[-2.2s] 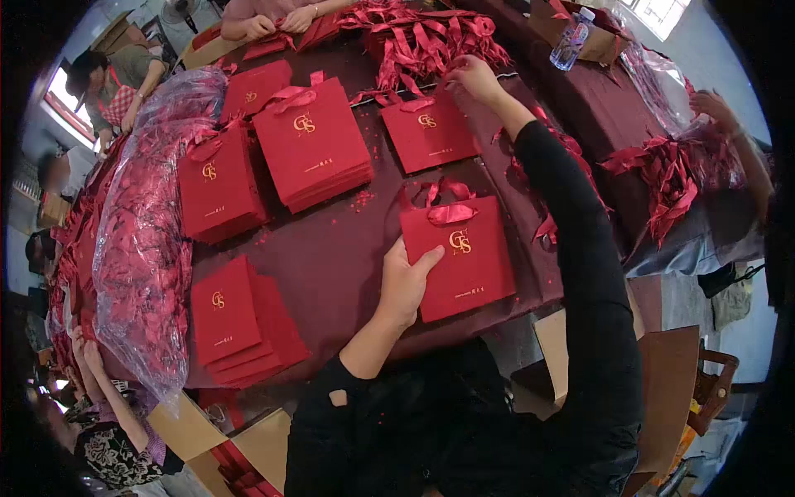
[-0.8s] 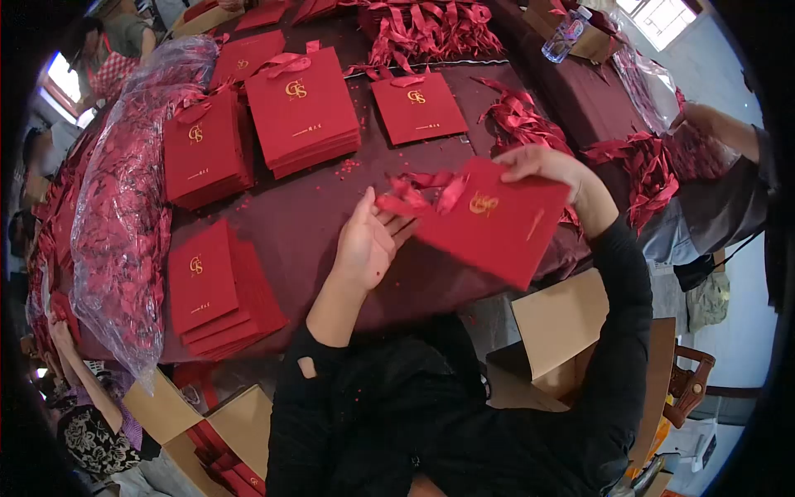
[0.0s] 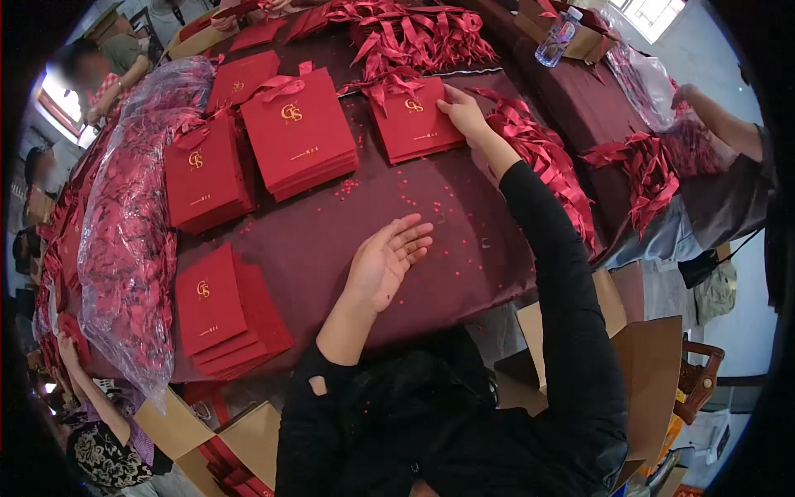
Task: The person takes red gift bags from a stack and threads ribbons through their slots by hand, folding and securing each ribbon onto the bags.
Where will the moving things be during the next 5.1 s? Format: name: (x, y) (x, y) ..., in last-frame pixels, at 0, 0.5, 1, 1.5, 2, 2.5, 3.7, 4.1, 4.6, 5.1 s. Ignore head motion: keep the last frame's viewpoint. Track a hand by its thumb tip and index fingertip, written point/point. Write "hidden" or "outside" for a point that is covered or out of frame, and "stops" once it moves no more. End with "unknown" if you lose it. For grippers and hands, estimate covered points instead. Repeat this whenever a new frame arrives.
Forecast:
red gift bag with gold logo: (210, 299) (210, 299) (210, 299) (210, 299) (210, 299) (210, 299) (237, 307) (399, 297) stops
left hand: (391, 220)/(415, 217) (394, 221)/(417, 218) (416, 166)/(399, 135) (405, 161)/(393, 140) (406, 162)/(393, 143) (405, 164)/(392, 143) (264, 359)/(259, 344) (438, 337)/(433, 314) (399, 288)/(355, 259) (393, 287)/(357, 258)
right hand: (437, 100)/(436, 84) (434, 101)/(435, 82) (435, 108)/(441, 89) (426, 96)/(419, 87) (378, 70)/(378, 69) (390, 81)/(389, 63) (400, 244)/(399, 222) (504, 156)/(509, 147) (668, 59)/(653, 49) (447, 296)/(438, 300)

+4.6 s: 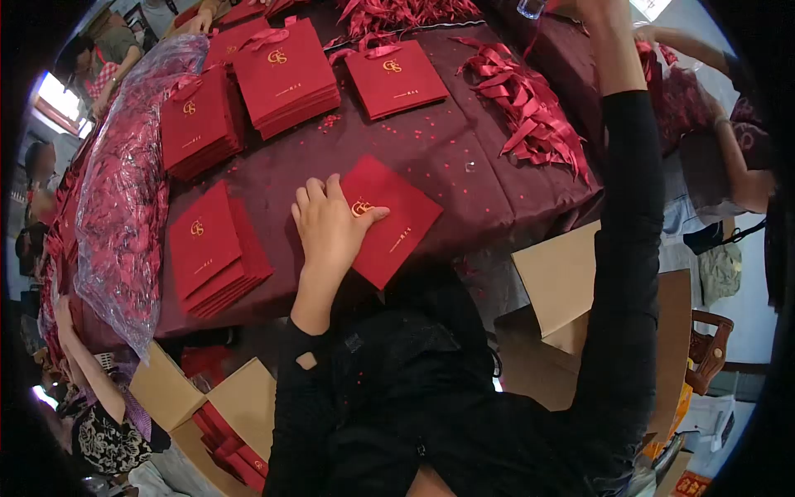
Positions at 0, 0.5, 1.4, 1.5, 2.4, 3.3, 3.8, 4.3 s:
red gift bag with gold logo: (378, 220) (381, 222) (390, 231) (390, 233) (399, 231) (400, 234) (391, 207) (391, 204)
red satin ribbon: hidden (418, 205) (378, 197) (376, 199) (380, 188) (333, 203) (388, 180) (394, 182)
left hand: (379, 209)/(334, 181) (373, 210)/(336, 179) (352, 209)/(350, 191) (352, 211)/(351, 190) (350, 206)/(362, 194) (314, 213)/(291, 194) (359, 231)/(331, 205) (358, 229)/(334, 210)
right hand: outside (417, 187)/(409, 195) (365, 197)/(365, 189) (362, 198)/(363, 192) (365, 195)/(370, 190) (362, 211)/(374, 191) (452, 232)/(437, 209) (487, 213)/(482, 253)

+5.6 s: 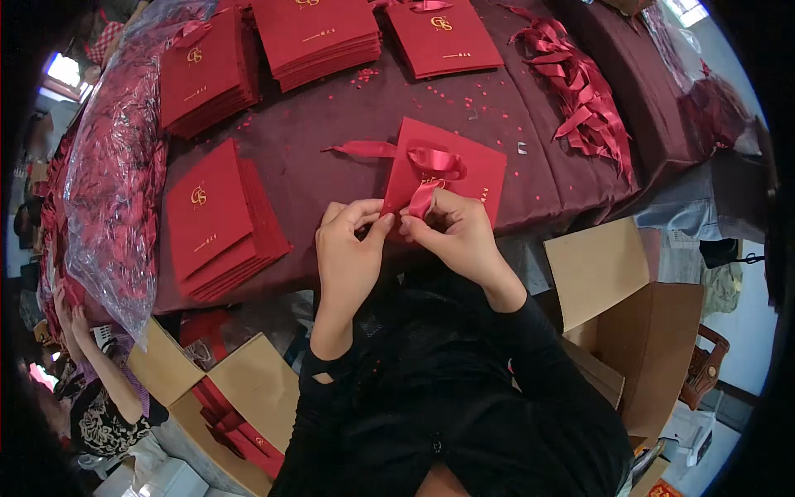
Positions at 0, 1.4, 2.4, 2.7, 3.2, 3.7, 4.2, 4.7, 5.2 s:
red gift bag with gold logo: (443, 178) (444, 187) (444, 199) (447, 198) (450, 198) (452, 230) (457, 188) (439, 200) (418, 203)
red satin ribbon: (429, 160) (428, 164) (419, 176) (410, 181) (409, 179) (342, 252) (311, 181) stops
red satin ribbon: hidden hidden hidden hidden hidden hidden hidden (522, 115) (676, 333)
left hand: (387, 216)/(379, 201) (382, 216)/(380, 203) (397, 251)/(402, 231) (339, 243)/(342, 235) (322, 237)/(324, 225) (305, 295)/(303, 291) (300, 186)/(286, 151) (393, 190)/(372, 165) (378, 198)/(356, 176)
right hand: (405, 220)/(408, 219) (408, 221)/(416, 211) (417, 244)/(431, 227) (415, 260)/(436, 210) (418, 271)/(433, 200) (506, 234)/(494, 209) (566, 134)/(564, 134) (485, 102)/(481, 92) (681, 338)/(670, 340)

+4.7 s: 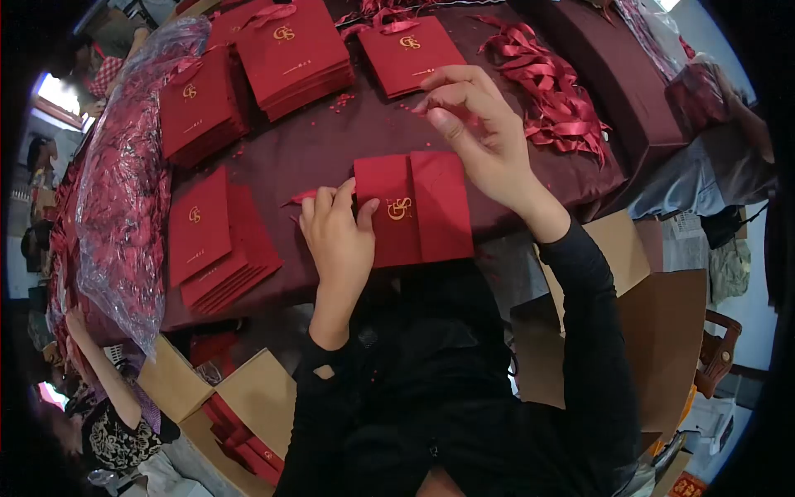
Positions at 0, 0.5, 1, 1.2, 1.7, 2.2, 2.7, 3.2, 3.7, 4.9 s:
red gift bag with gold logo: (412, 209) (393, 213) (392, 213) (393, 213) (401, 220) (403, 223) (403, 223) (411, 227) stops
red satin ribbon: (466, 118) (641, 307) (559, 334) (571, 324) (378, 191) (370, 198) (365, 199) (372, 202) (369, 202) (378, 192)
left hand: (372, 204)/(351, 183) (358, 212)/(337, 194) (356, 210)/(338, 191) (354, 208)/(338, 187) (357, 209)/(345, 188) (358, 211)/(348, 195) (356, 210)/(349, 194) (353, 211)/(356, 197) (347, 218)/(342, 211) (352, 204)/(353, 195)
right hand: (429, 112)/(426, 104) (650, 313)/(634, 315) (625, 311)/(599, 317) (608, 296)/(579, 302) (371, 195)/(376, 191) (378, 206)/(387, 198) (377, 213)/(379, 202) (378, 207)/(379, 199) (374, 208)/(379, 197) (374, 200)/(381, 189)

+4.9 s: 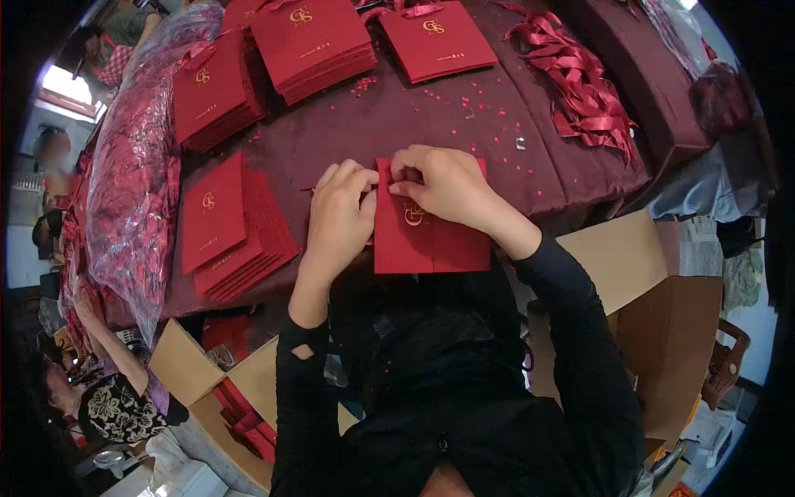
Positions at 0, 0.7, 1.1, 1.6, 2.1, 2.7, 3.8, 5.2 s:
red gift bag with gold logo: (432, 219) (430, 220) (429, 218) (430, 218) (423, 202) (424, 192) (424, 191) (427, 201)
red satin ribbon: (400, 180) (403, 190) (358, 191) (359, 187) (396, 200) (406, 182) (401, 193) (408, 183)
left hand: (373, 192)/(374, 183) (367, 194)/(368, 186) (291, 187)/(288, 184) (302, 191)/(289, 166) (390, 231)/(360, 205) (364, 229)/(356, 216) (371, 234)/(364, 217) (367, 240)/(375, 225)
right hand: (396, 188)/(403, 177) (401, 203)/(409, 184) (399, 199)/(409, 182) (396, 200)/(405, 183) (439, 254)/(438, 247) (435, 238)/(411, 215) (390, 229)/(393, 219) (394, 233)/(398, 222)

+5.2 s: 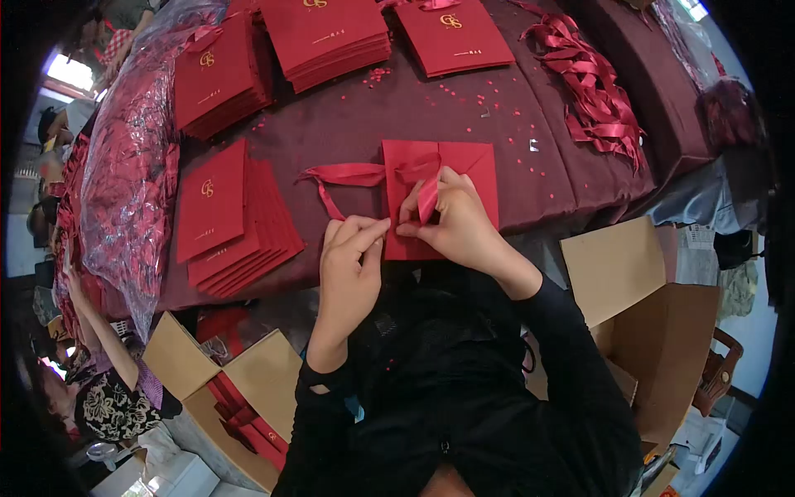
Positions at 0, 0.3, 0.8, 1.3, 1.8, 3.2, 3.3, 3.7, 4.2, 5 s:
red gift bag with gold logo: (440, 199) (440, 197) (503, 222) (546, 40) (460, 21) (450, 25) (451, 24) (459, 27) stops
red gift bag with gold logo: (212, 200) (212, 200) (212, 200) (212, 200) (212, 200) (227, 203) (228, 203) (259, 198) (396, 201) (414, 215)
red satin ribbon: (328, 196) (328, 196) (420, 183) hidden hidden hidden hidden hidden hidden hidden
red satin ribbon: (422, 180) (425, 181) (426, 232) (489, 7) outside outside stops
red satin ribbon: hidden hidden hidden hidden hidden hidden hidden hidden (570, 36) (720, 138)
left hand: (378, 238)/(386, 222) (378, 232)/(381, 219) (300, 246)/(303, 243) (358, 224)/(355, 206) (354, 228)/(354, 216) (267, 249)/(241, 227) (268, 246)/(247, 224) (285, 236)/(275, 218) (406, 192)/(373, 153) (375, 186)/(368, 179)
right hand: (405, 231)/(410, 220) (402, 233)/(410, 211) (551, 252)/(514, 212) (549, 0)/(534, 4) (489, 12)/(487, 8) (484, 22)/(499, 21) (483, 22)/(499, 21) (555, 26)/(556, 20) (573, 34)/(570, 29) (726, 125)/(718, 95)

